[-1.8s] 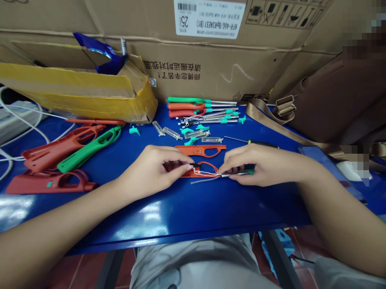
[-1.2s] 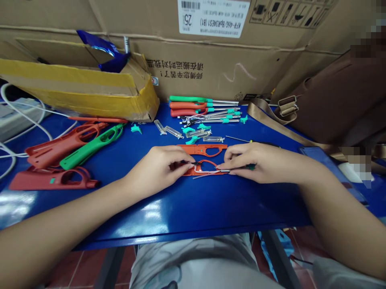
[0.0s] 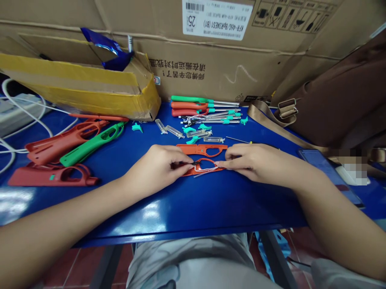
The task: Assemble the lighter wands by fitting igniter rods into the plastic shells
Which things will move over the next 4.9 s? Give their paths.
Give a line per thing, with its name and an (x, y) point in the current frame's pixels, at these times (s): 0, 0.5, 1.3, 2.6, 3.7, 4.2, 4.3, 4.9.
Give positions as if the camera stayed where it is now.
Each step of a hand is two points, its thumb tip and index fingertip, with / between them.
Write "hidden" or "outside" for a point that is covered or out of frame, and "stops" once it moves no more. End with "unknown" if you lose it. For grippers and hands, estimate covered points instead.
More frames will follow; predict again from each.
metal igniter rod with wires: (224, 166) (224, 170) (229, 170) (232, 170) (233, 168) stops
right hand: (232, 165)/(214, 168) (233, 174)/(223, 176) (227, 170)/(227, 175) (227, 172)/(224, 174) (231, 169)/(234, 171) (230, 170)/(234, 172) (232, 170)/(235, 173) (233, 166)/(235, 169)

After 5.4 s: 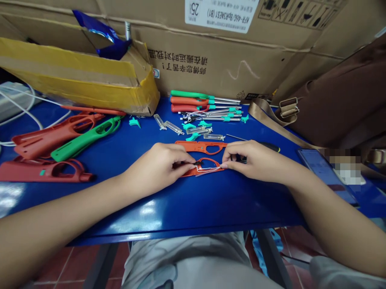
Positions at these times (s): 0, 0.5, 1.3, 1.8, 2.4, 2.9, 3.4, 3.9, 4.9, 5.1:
metal igniter rod with wires: (228, 165) (222, 167) (228, 166) (226, 163) (230, 167) (231, 169) (231, 170) (226, 171) stops
left hand: (193, 166)/(197, 166) (192, 167)/(197, 166) (193, 174)/(199, 163) (192, 174)/(198, 166) (194, 174)/(198, 166) stops
right hand: (221, 164)/(225, 168) (220, 167)/(220, 163) (227, 168)/(233, 171) (227, 166)/(232, 171) (227, 170)/(231, 172) (229, 173)/(235, 176) (230, 175)/(237, 177) (226, 174)/(227, 168) (223, 176)/(226, 179) (225, 176)/(230, 180)

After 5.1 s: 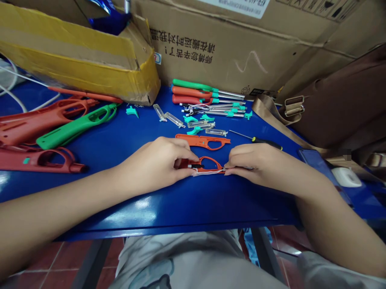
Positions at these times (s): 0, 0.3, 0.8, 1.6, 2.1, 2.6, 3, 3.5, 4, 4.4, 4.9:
metal igniter rod with wires: (226, 169) (226, 169) (225, 169) (219, 167) (221, 166) (220, 164) (219, 164) (228, 162) (208, 167) stops
left hand: (195, 172)/(201, 164) (195, 171)/(200, 163) (194, 171)/(200, 164) (194, 170)/(199, 162) (195, 170)/(199, 161) (196, 169)/(199, 161) (197, 168)/(201, 163) (192, 165)/(198, 163) (194, 165)/(192, 165) (192, 159)/(188, 166) (193, 162)/(185, 171)
right hand: (226, 173)/(231, 177) (227, 171)/(234, 178) (223, 169)/(225, 167) (219, 167)/(227, 166) (218, 166)/(227, 162) (217, 164)/(227, 161) (216, 165)/(229, 161) (218, 154)/(223, 159) (207, 172)/(205, 171) (207, 169)/(207, 171) (210, 172)/(214, 170)

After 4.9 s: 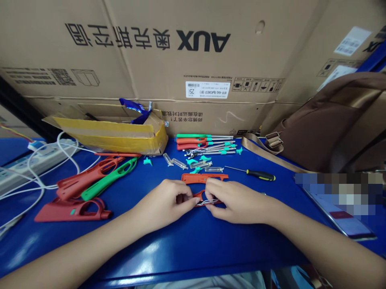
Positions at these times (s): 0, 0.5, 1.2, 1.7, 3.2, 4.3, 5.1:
metal igniter rod with wires: (210, 201) (213, 202) (230, 197) (207, 202) (227, 201) stops
teal plastic trigger: (196, 170) (196, 170) (196, 170) (196, 170) (195, 170) (200, 185) (179, 215)
left hand: (197, 200)/(191, 209) (197, 196)/(196, 201) (199, 197)/(202, 198) (194, 197)/(200, 193) (200, 199)/(203, 197) (203, 201)/(200, 199) (199, 170)/(201, 184)
right hand: (212, 208)/(215, 205) (212, 205)/(214, 205) (205, 196)/(201, 195) (209, 198)/(201, 198) (206, 180)/(198, 176) (201, 195)/(208, 192) (190, 230)/(186, 211)

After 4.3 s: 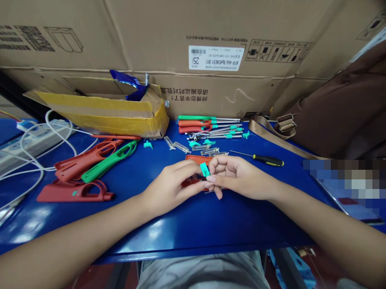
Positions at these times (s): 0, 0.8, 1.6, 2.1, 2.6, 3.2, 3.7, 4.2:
metal igniter rod with wires: (232, 186) (232, 186) hidden hidden hidden (242, 184) (241, 183) (233, 185)
teal plastic trigger: (204, 169) (181, 198) (208, 169) (213, 167) (208, 176) (216, 181) (217, 182) (211, 182)
left hand: (208, 186)/(204, 183) (205, 153)/(205, 168) (208, 165)/(211, 159) (216, 178)/(221, 166) (206, 181)/(213, 161) (202, 187)/(208, 181) (203, 186)/(207, 183) (202, 186)/(205, 184)
right hand: (206, 179)/(213, 176) (194, 213)/(190, 195) (209, 178)/(212, 167) (209, 178)/(214, 172) (217, 182)/(215, 179) (228, 182)/(230, 188) (229, 185)/(228, 190) (222, 186)/(223, 192)

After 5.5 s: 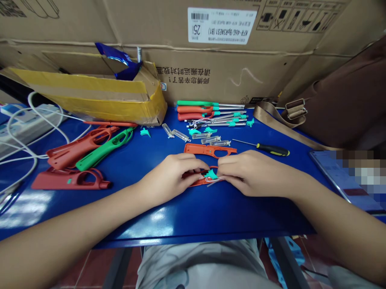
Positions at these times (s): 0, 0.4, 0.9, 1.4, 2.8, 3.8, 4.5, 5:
orange lighter shell half: (206, 179) (210, 177) (208, 178) (210, 176) (206, 176) (199, 178) (201, 173) (209, 174)
clear plastic fuel tank: (181, 136) (181, 136) (181, 136) (181, 136) (181, 136) (181, 136) (186, 139) (209, 166)
left hand: (202, 175)/(210, 172) (201, 186)/(214, 182) (199, 188)/(213, 181) (203, 186)/(212, 176) (210, 184)/(218, 178) (177, 140)/(184, 135) (183, 143)/(187, 140) (209, 175)/(209, 170)
right hand: (226, 176)/(228, 184) (220, 177)/(223, 179) (221, 180)/(220, 182) (223, 175)/(222, 172) (219, 179)/(222, 182) (222, 176)/(228, 181) (222, 174)/(228, 180) (222, 174)/(216, 159)

